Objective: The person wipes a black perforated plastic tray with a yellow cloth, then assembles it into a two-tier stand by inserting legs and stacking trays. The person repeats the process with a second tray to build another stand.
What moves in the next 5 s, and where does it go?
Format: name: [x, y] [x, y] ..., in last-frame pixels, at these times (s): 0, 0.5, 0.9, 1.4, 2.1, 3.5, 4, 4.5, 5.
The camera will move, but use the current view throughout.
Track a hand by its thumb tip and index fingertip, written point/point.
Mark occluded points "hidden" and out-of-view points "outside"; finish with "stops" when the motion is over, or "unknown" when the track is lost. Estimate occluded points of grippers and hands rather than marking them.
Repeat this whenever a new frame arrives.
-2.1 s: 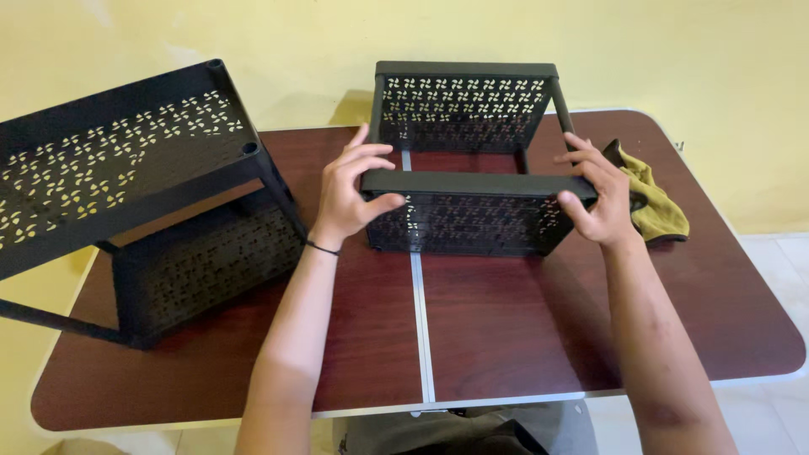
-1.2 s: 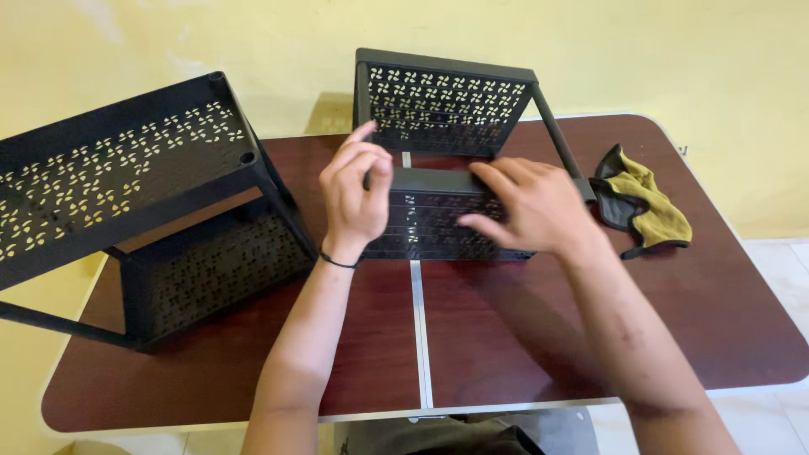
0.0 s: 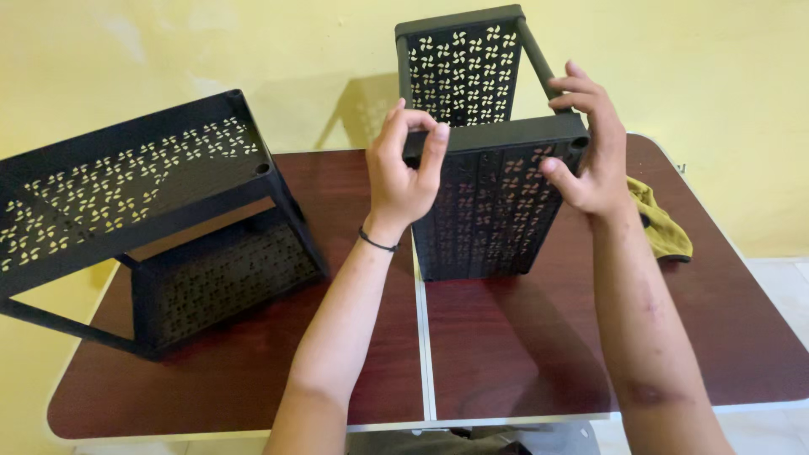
black two-tier plastic stand: [478, 149] [487, 149] [488, 143] [522, 118] [477, 133] [451, 114] [446, 110] [431, 198] [431, 198]
left hand: [447, 128]/[434, 131] [445, 136]/[428, 136] [443, 134]/[427, 139] [416, 137]/[419, 142] [425, 124]/[404, 108] [367, 117]/[352, 90] [365, 116]/[348, 93] [379, 181]/[350, 136] [14, 301]/outside
right hand: [541, 163]/[557, 105] [551, 164]/[551, 136] [545, 162]/[548, 128] [489, 201]/[504, 163] [388, 240]/[388, 219] [529, 156]/[542, 130] [522, 156]/[536, 126] [502, 167]/[552, 135] [333, 252]/[332, 224]

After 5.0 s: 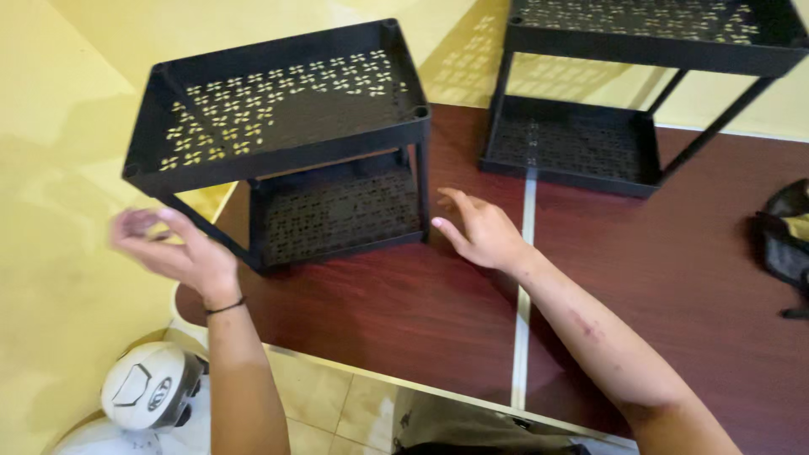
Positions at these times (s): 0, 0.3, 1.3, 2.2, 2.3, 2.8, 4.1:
black two-tier plastic stand: [303, 158] [306, 150] outside outside outside outside outside
left hand: [162, 206]/[132, 208] [192, 234]/[225, 227] outside/[455, 15] [486, 9]/[466, 16] [484, 57]/[444, 34] [471, 95]/[453, 77] [471, 103]/[431, 74]
right hand: [437, 222]/[441, 192] [422, 225]/[427, 210] [740, 110]/[759, 95] [764, 112]/[780, 94] [759, 118]/[780, 96] [758, 136]/[786, 108] [764, 107]/[808, 80]

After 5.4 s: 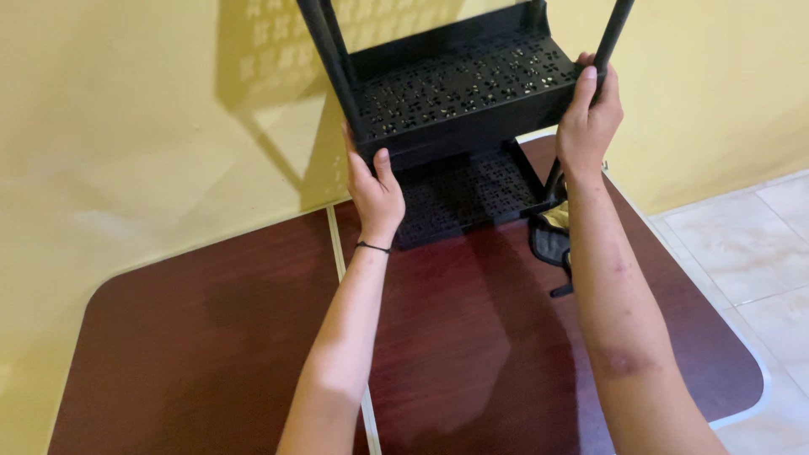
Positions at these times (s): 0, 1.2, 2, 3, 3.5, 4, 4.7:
black two-tier plastic stand: [458, 38] [478, 96] stops
yellow and grey cloth: [552, 234] [523, 256] [526, 277] [534, 264] [554, 256] [517, 263] [596, 225]
left hand: [383, 147]/[347, 123] [499, 279]/[491, 240] [480, 334]/[492, 294] [469, 264]/[463, 251] [495, 279]/[485, 263] [487, 259]/[486, 256] [560, 242]/[564, 223]
right hand: [592, 69]/[585, 58] [557, 225]/[553, 229] [579, 274]/[579, 265] [596, 255]/[613, 235] [619, 246]/[634, 236] [526, 254]/[535, 235] [587, 242]/[601, 216]

